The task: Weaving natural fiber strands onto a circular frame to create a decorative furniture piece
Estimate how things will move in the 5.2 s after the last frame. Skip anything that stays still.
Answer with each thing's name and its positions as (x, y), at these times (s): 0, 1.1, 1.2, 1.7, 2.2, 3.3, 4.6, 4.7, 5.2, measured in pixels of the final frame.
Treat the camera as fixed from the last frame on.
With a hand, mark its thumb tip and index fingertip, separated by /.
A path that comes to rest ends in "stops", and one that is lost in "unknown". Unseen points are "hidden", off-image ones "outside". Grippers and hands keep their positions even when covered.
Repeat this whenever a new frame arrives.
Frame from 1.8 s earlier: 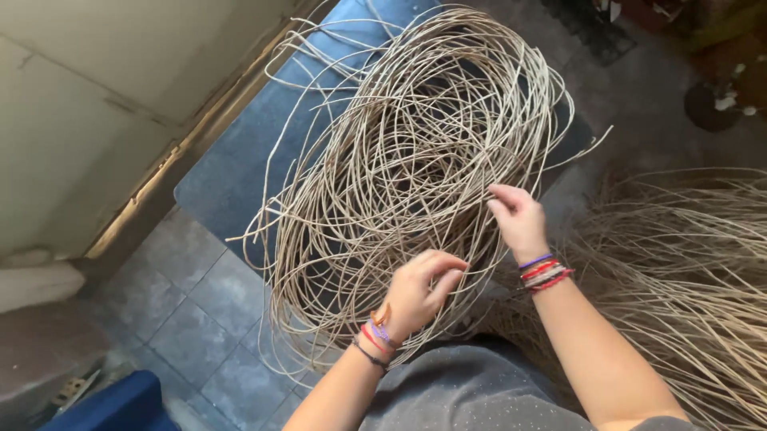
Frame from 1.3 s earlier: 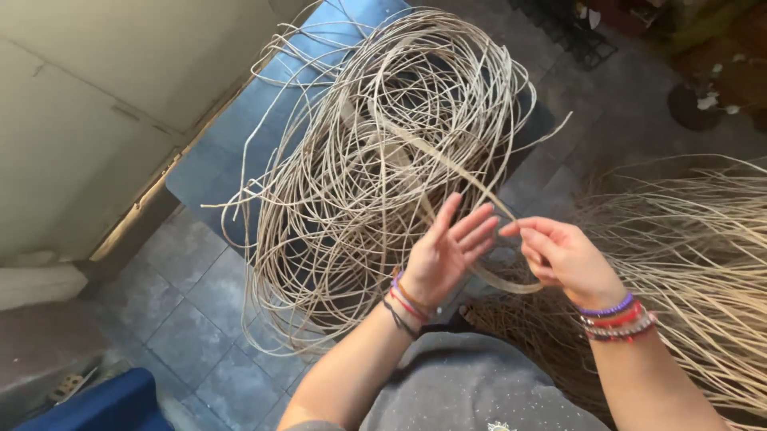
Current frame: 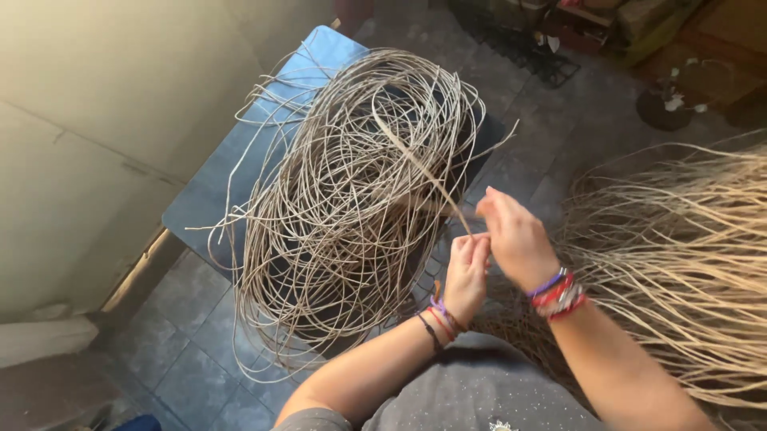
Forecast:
long tan fiber strands: (460, 218) (521, 235) (517, 236) (533, 238) (505, 230) (450, 248) (501, 265) (517, 279) outside
left hand: (485, 244)/(492, 246) (502, 238)/(523, 210) (491, 197)/(505, 197) (510, 202)/(511, 215) (444, 175)/(463, 182) (424, 214)/(440, 213) (502, 242)/(524, 242) (514, 251)/(534, 261) (601, 413)/(574, 422)
right hand: (482, 216)/(474, 214) (543, 259)/(533, 286) (557, 267)/(542, 289) (575, 289)/(548, 296) (550, 278)/(524, 282) (467, 261)/(465, 286) (514, 306)/(504, 314) (523, 317)/(510, 316) outside

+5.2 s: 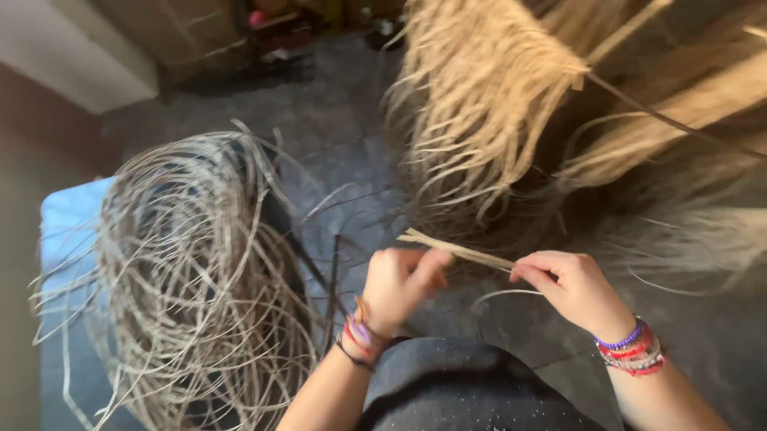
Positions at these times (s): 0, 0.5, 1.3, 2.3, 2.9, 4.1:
long tan fiber strands: (477, 256) (614, 297) (648, 300) (631, 230) (663, 211) (663, 157)
left hand: (450, 251)/(452, 273) (523, 275)/(514, 276) (617, 314)/(629, 254) (581, 222)/(589, 201) (604, 186)/(628, 180) (654, 178)/(647, 151)
right hand: (517, 270)/(510, 273) (711, 357)/(693, 367) (699, 323)/(682, 325) (686, 266)/(675, 281) (715, 243)/(713, 263) (701, 158)/(704, 146)

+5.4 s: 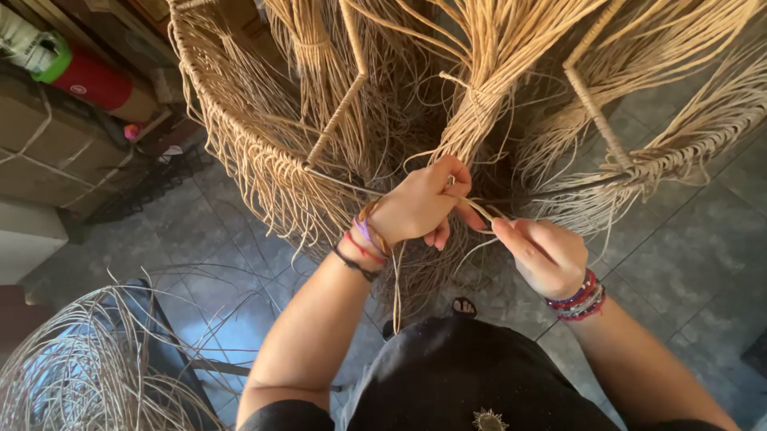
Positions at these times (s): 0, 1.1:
long tan fiber strands: (482, 211) (463, 223)
left hand: (459, 191)/(467, 189) (450, 261)/(460, 255)
right hand: (510, 221)/(494, 220) (478, 245)/(474, 255)

